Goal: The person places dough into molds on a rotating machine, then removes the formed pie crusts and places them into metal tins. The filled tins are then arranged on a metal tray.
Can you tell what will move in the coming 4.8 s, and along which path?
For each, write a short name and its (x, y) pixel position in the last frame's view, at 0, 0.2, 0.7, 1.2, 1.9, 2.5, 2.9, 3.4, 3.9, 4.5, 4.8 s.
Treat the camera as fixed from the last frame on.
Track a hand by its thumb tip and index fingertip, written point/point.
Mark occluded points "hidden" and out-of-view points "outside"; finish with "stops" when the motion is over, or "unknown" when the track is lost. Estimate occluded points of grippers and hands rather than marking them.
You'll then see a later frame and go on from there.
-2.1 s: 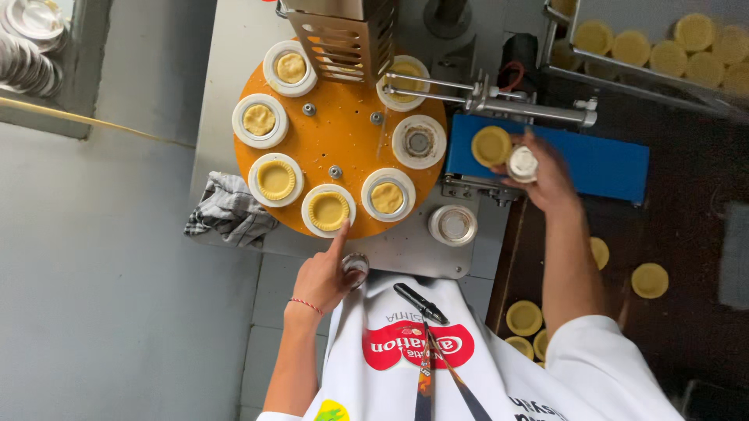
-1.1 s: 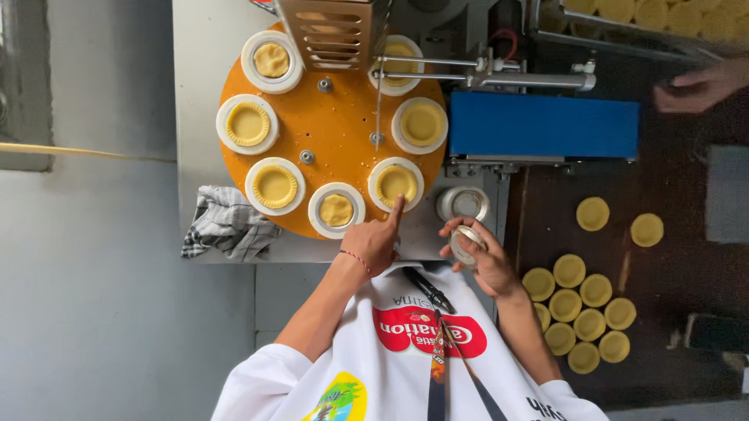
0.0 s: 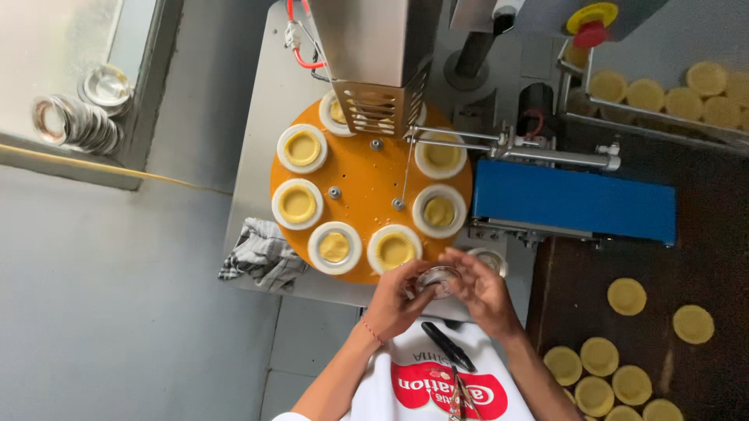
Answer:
metal tin with dough: (435, 281) (466, 283) (487, 230) (430, 209) (430, 209) (430, 209) hidden hidden hidden hidden hidden
left hand: (442, 293)/(438, 276) (456, 291)/(459, 281) (427, 297)/(413, 256) (403, 294)/(396, 267) (433, 350)/(448, 335) outside outside outside outside outside outside
right hand: (453, 293)/(449, 255) (461, 304)/(460, 287) (490, 245)/(489, 231) (435, 232)/(442, 211) outside outside outside outside outside outside outside

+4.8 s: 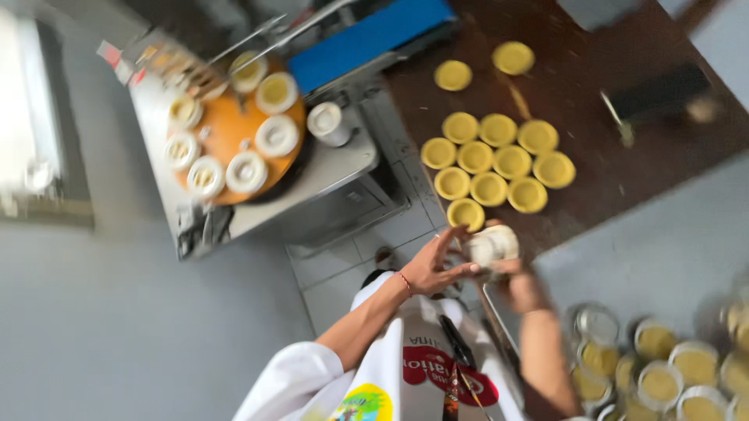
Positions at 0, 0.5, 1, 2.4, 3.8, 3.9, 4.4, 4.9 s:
stack of dough-filled tins: (493, 247) (395, 241) (235, 142) (209, 63) (176, 47) (161, 40) (193, 90) (193, 90)
metal tin with dough: hidden (313, 220) (231, 178) (181, 168) hidden hidden hidden hidden
left hand: (485, 274)/(473, 235) (323, 231)/(317, 212) (269, 195)/(254, 182) (270, 156)/(253, 139) (243, 106)/(227, 85) (252, 137)/(237, 121) (300, 193)/(301, 179) (302, 201)/(313, 179)
right hand: (487, 252)/(486, 245) (405, 233)/(401, 224) (262, 156)/(253, 132) (258, 98)/(250, 68) (271, 98)/(272, 86) (263, 88)/(257, 79) (353, 156)/(370, 139) (454, 249)/(464, 245)

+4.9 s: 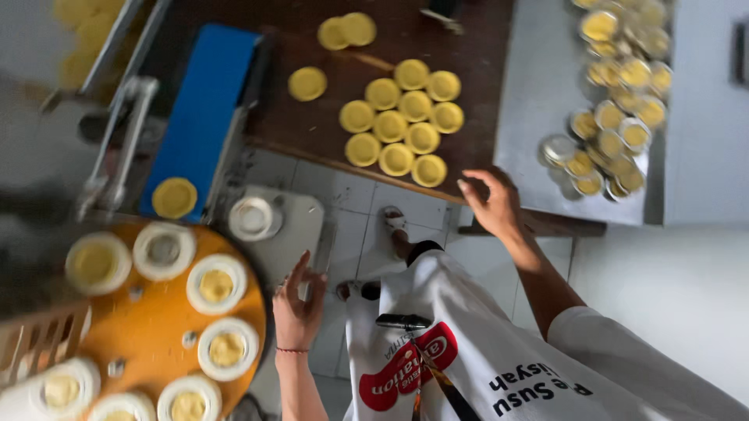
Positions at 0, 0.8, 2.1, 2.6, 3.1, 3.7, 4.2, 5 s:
small stack of dough-filled tins: (558, 150) (562, 153) (580, 130) (484, 221) (299, 367) (215, 379) (233, 317) (239, 353)
stack of dough-filled tins: hidden (557, 173) (679, 138) (517, 150) (335, 288) (260, 281) (306, 234) (286, 237)
left hand: (321, 284)/(309, 258) (532, 182)/(543, 145) (577, 174)/(585, 142) (461, 217)/(467, 195) (312, 333)/(289, 349) (292, 324)/(237, 328) (252, 300)/(233, 300) (268, 313)/(235, 336)
right hand: (465, 189)/(465, 181) (540, 186)/(557, 154) (696, 125)/(679, 127) (537, 127)/(503, 135) (345, 316)/(324, 304) (296, 325)/(241, 316) (311, 238)/(304, 252) (287, 247)/(279, 252)

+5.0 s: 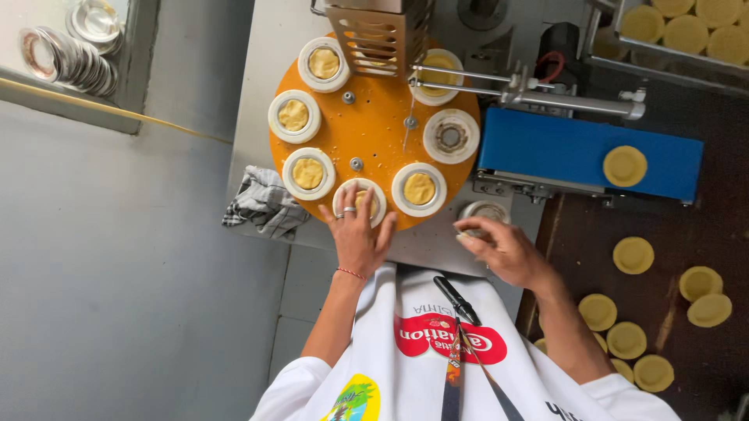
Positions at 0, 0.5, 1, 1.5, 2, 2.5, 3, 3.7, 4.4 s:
small stack of dough-filled tins: (362, 205) (334, 192) hidden hidden hidden hidden hidden hidden hidden
stack of dough-filled tins: (473, 236) (384, 244) (420, 190) (422, 190) hidden hidden hidden hidden hidden
small stack of dough-filled tins: hidden hidden hidden hidden outside outside outside (422, 360) (338, 230)
stack of dough-filled tins: hidden hidden hidden hidden outside outside outside outside (562, 297)
left hand: (395, 223)/(373, 195) (381, 261)/(386, 239) (419, 245)/(426, 220) (403, 335)/(416, 299) (459, 417)/(466, 382) outside outside (423, 351)/(432, 347) (351, 236)/(345, 216)
right hand: (468, 245)/(457, 231) (409, 246)/(402, 246) (467, 283)/(478, 269) (422, 374)/(455, 356) outside outside outside outside (587, 307)/(575, 281)

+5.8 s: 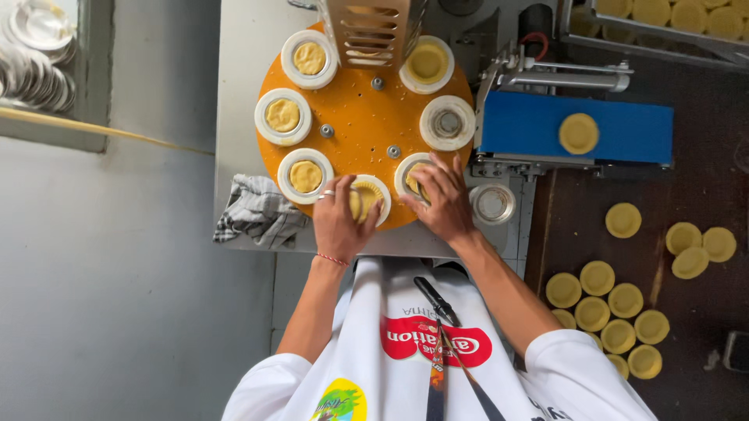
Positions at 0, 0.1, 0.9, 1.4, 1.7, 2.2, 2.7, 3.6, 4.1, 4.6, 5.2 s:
small stack of dough-filled tins: (357, 202) (379, 200) (443, 230) (443, 222) (466, 126) (464, 127) (464, 127) hidden hidden hidden hidden
stack of dough-filled tins: (420, 181) (439, 204) (467, 229) hidden hidden hidden hidden hidden hidden hidden hidden
yellow pie crust in tin: (367, 199) (366, 196) (349, 164) (349, 164) (349, 164) (349, 164) (349, 164) hidden hidden hidden hidden
left hand: (379, 205)/(358, 181) (399, 213)/(388, 191) (455, 250)/(468, 219) (446, 236)/(454, 216) (484, 157)/(498, 149) (480, 237)/(484, 212) (468, 353)/(483, 320) outside outside outside outside
right hand: (400, 201)/(412, 180) (408, 211)/(425, 190) (453, 230)/(454, 199) (514, 194)/(519, 176) (618, 174)/(651, 170) (519, 249)/(529, 232) (466, 340)/(486, 319) outside outside outside outside

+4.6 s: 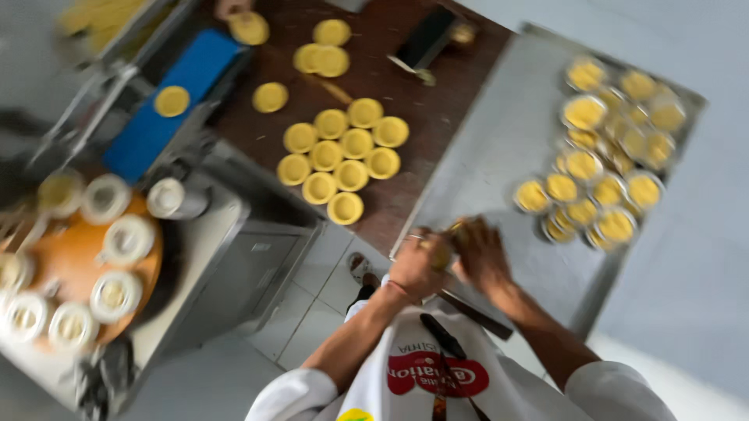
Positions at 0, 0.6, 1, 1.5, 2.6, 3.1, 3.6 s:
small stack of dough-filled tins: (435, 249) (553, 191) (442, 232) (245, 337) (88, 330) (157, 280) (119, 238)
stack of dough-filled tins: (462, 232) (541, 300) (555, 297) (316, 296) (0, 324) (170, 226) (126, 234)
left hand: (447, 277)/(448, 244) (539, 219)/(549, 172) (466, 245)/(455, 230) (247, 323)/(261, 308) (130, 310)/(109, 310) (216, 282)/(198, 262) (178, 251)/(156, 234)
right hand: (460, 265)/(452, 243) (487, 306)/(501, 288) (566, 286)/(552, 269) (377, 253)/(359, 248) (157, 294)/(147, 278) (259, 199)/(259, 192) (232, 224)/(234, 216)

